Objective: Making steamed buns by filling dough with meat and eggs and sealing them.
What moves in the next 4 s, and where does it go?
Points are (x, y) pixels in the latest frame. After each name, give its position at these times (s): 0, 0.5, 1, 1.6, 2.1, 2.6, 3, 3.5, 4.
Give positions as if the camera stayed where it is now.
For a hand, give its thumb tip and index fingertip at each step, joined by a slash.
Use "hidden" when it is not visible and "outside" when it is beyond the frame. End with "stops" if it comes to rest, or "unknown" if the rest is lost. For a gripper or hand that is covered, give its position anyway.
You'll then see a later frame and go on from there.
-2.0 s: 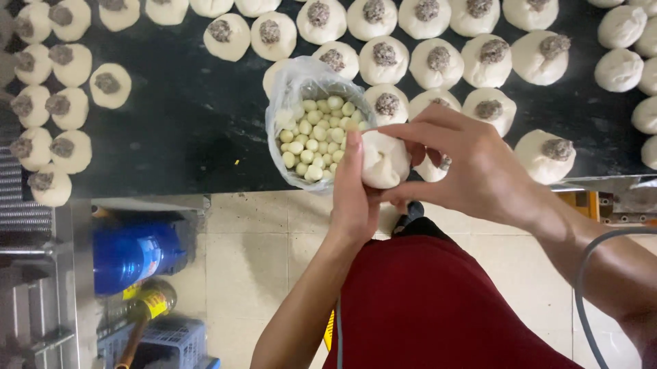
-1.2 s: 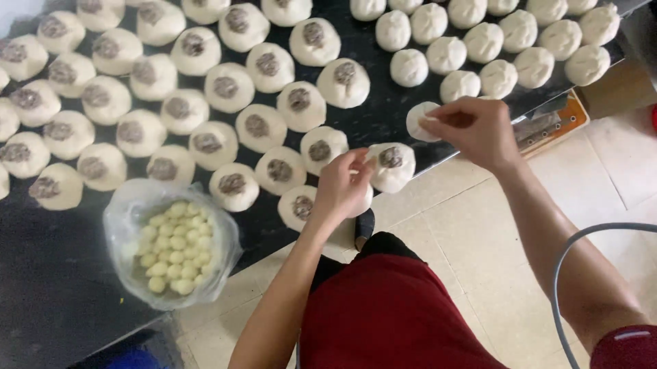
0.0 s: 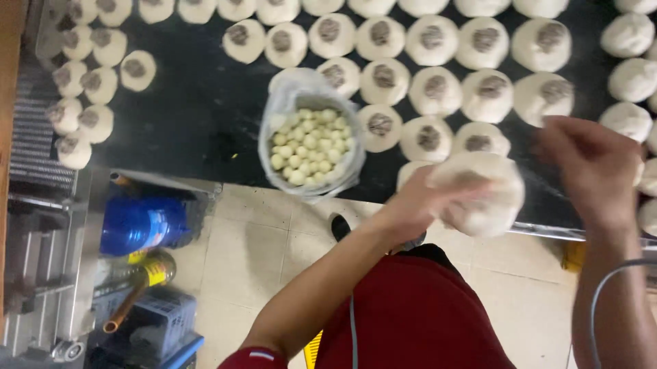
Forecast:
dough bun with meat filling: (480, 193) (282, 202) (294, 159) (319, 146) (334, 169) (339, 165) (354, 170) (361, 178) (347, 171)
peeled quail egg: hidden hidden (305, 158) (326, 143) (340, 160) hidden hidden hidden hidden
left hand: (483, 184)/(491, 180) (272, 189)/(288, 181) (315, 160)/(320, 144) (323, 146)/(326, 125) (343, 166)/(356, 141) (350, 163)/(358, 135) (362, 175)/(377, 154) (351, 170)/(380, 155) (353, 168)/(372, 143)
right hand: (554, 130)/(560, 123) (323, 153)/(321, 139) (315, 174)/(306, 148) (367, 164)/(370, 136) (385, 171)/(379, 153) (378, 171)/(374, 155) (387, 179)/(382, 154) (390, 181)/(380, 151) (378, 177)/(375, 167)

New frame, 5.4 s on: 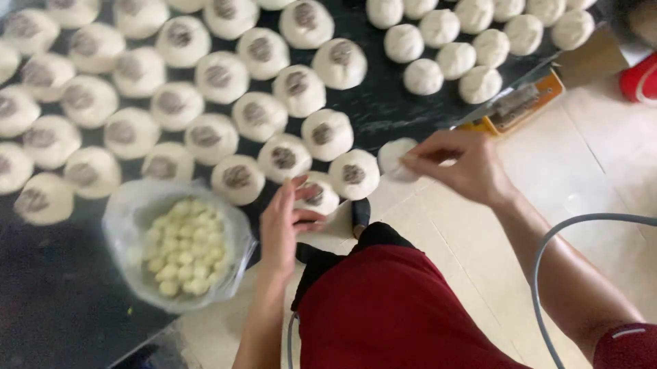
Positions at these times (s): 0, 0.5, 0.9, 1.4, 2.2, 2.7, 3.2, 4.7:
dough bun with meat filling: (398, 159) (464, 108) (465, 106) (459, 86) stops
dough bun with meat filling: (316, 194) (316, 194) (324, 196) (329, 200) (192, 272) (208, 226) (228, 212) (241, 192)
peeled quail egg: hidden hidden hidden hidden (196, 250) (207, 222) (231, 209) hidden
left hand: (284, 185)/(304, 177) (286, 207)/(286, 210) (309, 189)/(294, 198) (350, 207)/(323, 196) (170, 277)/(188, 249) (194, 228)/(199, 205) (222, 214)/(217, 192) (231, 197)/(240, 172)
right hand: (413, 163)/(413, 157) (480, 107)/(482, 96) (479, 84)/(480, 72) (365, 143)/(357, 127) (206, 263)/(191, 238) (256, 233)/(224, 222) (273, 200)/(262, 180) (272, 191)/(268, 177)

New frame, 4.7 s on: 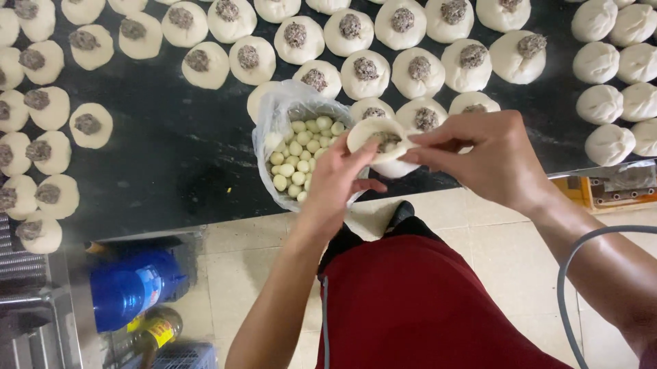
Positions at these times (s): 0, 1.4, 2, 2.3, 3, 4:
dough bun with meat filling: (383, 147) (386, 173) (394, 156) (473, 167) (596, 159) (577, 161)
dough bun with meat filling: (484, 174) (484, 174) (484, 174) (484, 174) (500, 178) (331, 208)
left hand: (374, 146)/(379, 129) (334, 147)/(387, 131) (401, 154)/(403, 139) (392, 124)/(424, 119) (472, 160)/(448, 166) (308, 199)/(322, 178)
right hand: (417, 158)/(418, 144) (412, 180)/(405, 166) (407, 184)/(407, 165) (468, 181)/(470, 173) (573, 168)/(580, 159) (367, 176)/(364, 160)

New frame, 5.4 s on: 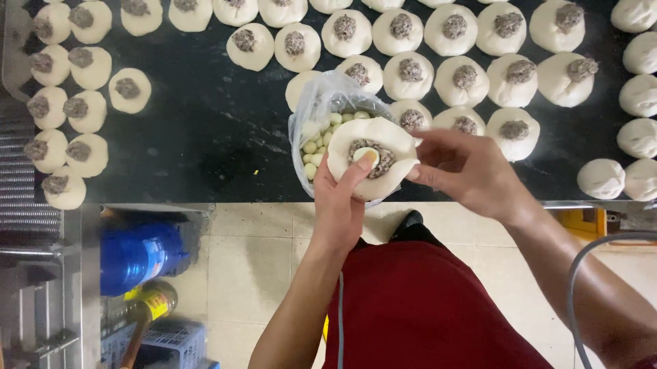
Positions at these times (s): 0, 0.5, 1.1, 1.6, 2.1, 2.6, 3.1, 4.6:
dough bun with meat filling: (372, 158) (390, 176) (384, 177) (395, 169) (411, 175) (397, 186) (399, 173) (611, 147)
peeled quail egg: (365, 158) (385, 172) hidden hidden hidden hidden hidden hidden
left hand: (366, 160)/(359, 133) (391, 171)/(394, 142) (392, 172)/(395, 158) (384, 166)/(397, 155) (368, 162)/(400, 152) (398, 183)/(418, 157) (366, 139)/(412, 147) (528, 148)/(497, 142)
right hand: (411, 172)/(413, 145) (427, 179)/(422, 160) (422, 184)/(419, 170) (426, 176)/(426, 166) (437, 177)/(436, 167) (419, 199)/(412, 185) (407, 216)/(402, 148) (640, 148)/(641, 136)

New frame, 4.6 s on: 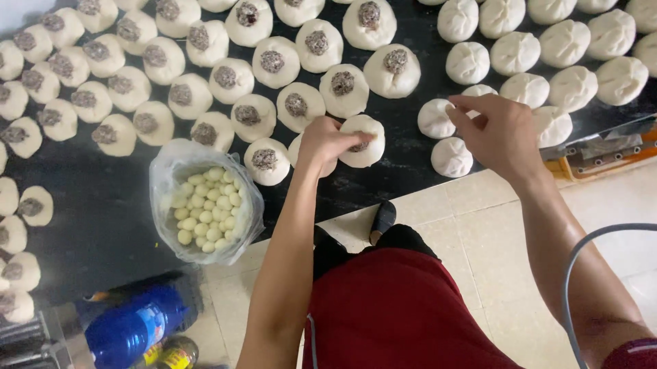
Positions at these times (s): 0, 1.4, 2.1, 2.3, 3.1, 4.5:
dough bun with meat filling: (361, 140) (174, 272) (173, 228) (172, 216) (218, 217) (221, 214)
peeled quail egg: hidden (210, 216) (193, 216) (180, 207) (218, 209) hidden
left hand: (372, 140)/(357, 139) (175, 268)/(186, 249) (187, 222)/(186, 202) (174, 214)/(178, 194) (211, 213)/(217, 184) (219, 208)/(238, 181)
right hand: (451, 114)/(454, 101) (217, 228)/(202, 216) (199, 231)/(174, 212) (227, 230)/(194, 216) (259, 207)/(255, 186) (244, 211)/(239, 200)

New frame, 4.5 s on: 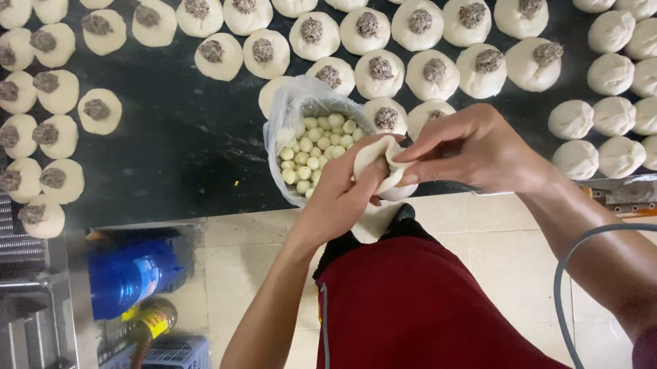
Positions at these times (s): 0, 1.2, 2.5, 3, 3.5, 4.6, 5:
dough bun with meat filling: (385, 168) (376, 184) (539, 151) (593, 143) (594, 137) (564, 88) (564, 88)
dough bun with meat filling: (534, 64) (534, 64) (534, 64) (523, 85) (530, 94) (253, 162) (249, 142)
left hand: (378, 162)/(394, 139) (337, 154)/(379, 134) (543, 52)/(527, 62) (545, 63)/(504, 72) (528, 110)/(530, 70) (236, 157)/(242, 139) (245, 133)/(251, 123)
right hand: (409, 171)/(402, 158) (402, 190)/(397, 181) (561, 158)/(560, 154) (623, 149)/(619, 143) (621, 138)/(620, 135) (462, 117)/(462, 103) (353, 129)/(355, 127)

